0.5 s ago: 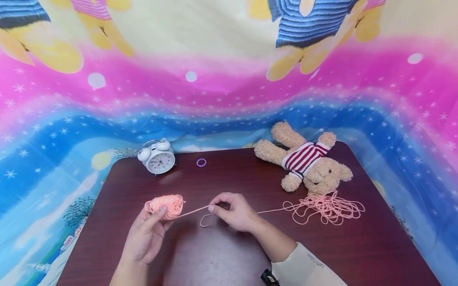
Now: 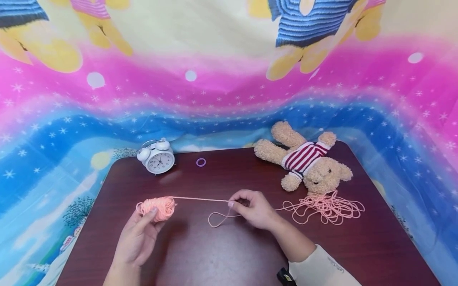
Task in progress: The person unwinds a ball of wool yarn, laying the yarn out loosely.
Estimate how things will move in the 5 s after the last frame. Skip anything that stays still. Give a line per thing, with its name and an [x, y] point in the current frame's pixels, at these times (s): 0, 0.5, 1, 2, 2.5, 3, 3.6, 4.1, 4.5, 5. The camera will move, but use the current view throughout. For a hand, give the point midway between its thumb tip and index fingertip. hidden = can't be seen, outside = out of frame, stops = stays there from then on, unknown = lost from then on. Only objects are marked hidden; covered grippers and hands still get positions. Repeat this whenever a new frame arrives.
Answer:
peach wool yarn ball: [158, 208] [151, 210] [146, 212] [136, 213] [134, 214] [136, 218] [115, 222] [108, 217] [101, 214] [120, 206]
left hand: [154, 203] [147, 205] [142, 207] [133, 206] [133, 208] [130, 211] [110, 214] unknown
right hand: [226, 204] [245, 198] [266, 191] [306, 187] [327, 182] [348, 181] [370, 181] [369, 186] [347, 190] [318, 187]

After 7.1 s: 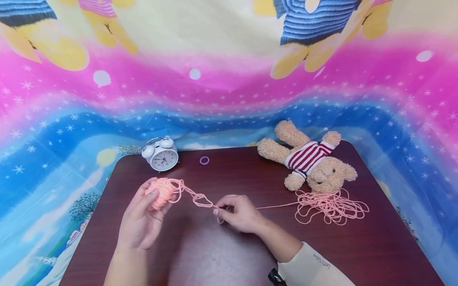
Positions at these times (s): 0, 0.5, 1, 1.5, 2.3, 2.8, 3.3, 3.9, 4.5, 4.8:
peach wool yarn ball: [162, 192] [146, 198] [140, 201] [130, 203] [110, 208] [111, 209] [127, 205] [146, 200] [181, 193] [198, 192]
left hand: [155, 184] [140, 188] [134, 192] [125, 194] [105, 199] [105, 201] [122, 198] [142, 192] [177, 185] [194, 184]
right hand: [210, 212] [232, 207] [258, 202] [283, 197] [339, 185] [357, 193] [335, 189] [303, 179] [247, 188] [222, 195]

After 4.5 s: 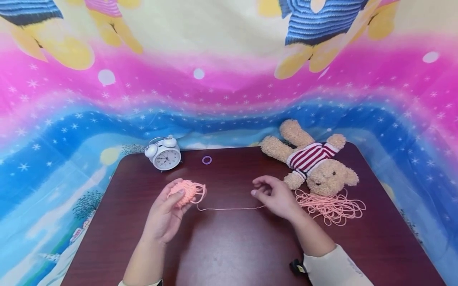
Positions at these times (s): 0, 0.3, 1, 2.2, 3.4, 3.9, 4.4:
peach wool yarn ball: [184, 192] [200, 191] [199, 192] [163, 200] [140, 202] [126, 207] [115, 207]
left hand: [180, 184] [196, 184] [195, 185] [158, 192] [137, 193] [123, 197] [117, 200]
right hand: [250, 188] [224, 195] [226, 198] [293, 187] [370, 178] [395, 182] [407, 184]

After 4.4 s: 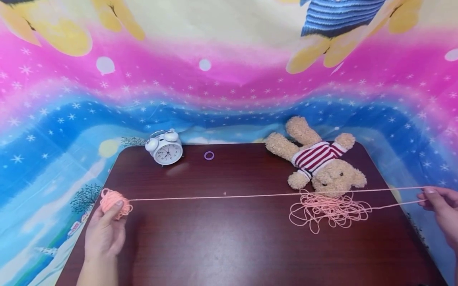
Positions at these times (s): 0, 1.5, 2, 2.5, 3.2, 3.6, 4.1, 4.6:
peach wool yarn ball: [114, 204] [89, 204] [109, 195] [143, 190] [196, 189] [209, 190] [198, 189] [183, 193]
left hand: [115, 197] [81, 200] [102, 191] [138, 186] [190, 185] [203, 187] [192, 186] [177, 188]
right hand: [419, 189] [387, 192] [355, 185] [310, 182] [248, 194] [218, 204] [221, 201] [243, 194]

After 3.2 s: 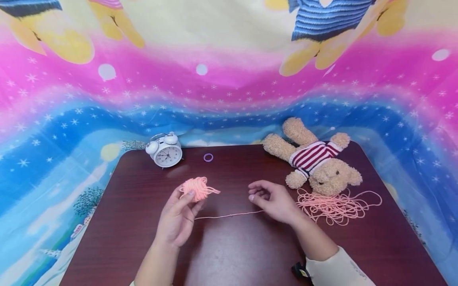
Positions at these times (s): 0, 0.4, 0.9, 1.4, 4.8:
peach wool yarn ball: [195, 189] [208, 190] [197, 189] [182, 193] hidden
left hand: [189, 185] [201, 186] [191, 186] [176, 189] unknown
right hand: [246, 193] [217, 203] [220, 200] [241, 193] [411, 183]

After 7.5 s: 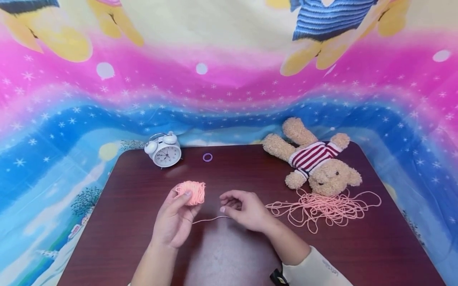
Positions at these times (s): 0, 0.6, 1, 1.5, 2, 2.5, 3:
peach wool yarn ball: [190, 192] [193, 194] [182, 195] [169, 195] [158, 197] [150, 197] [139, 198]
left hand: [186, 186] [188, 188] [177, 190] [164, 190] [152, 189] [143, 190] [129, 194]
right hand: [217, 204] [208, 205] [225, 199] [249, 194] [274, 189] [302, 188] [330, 185]

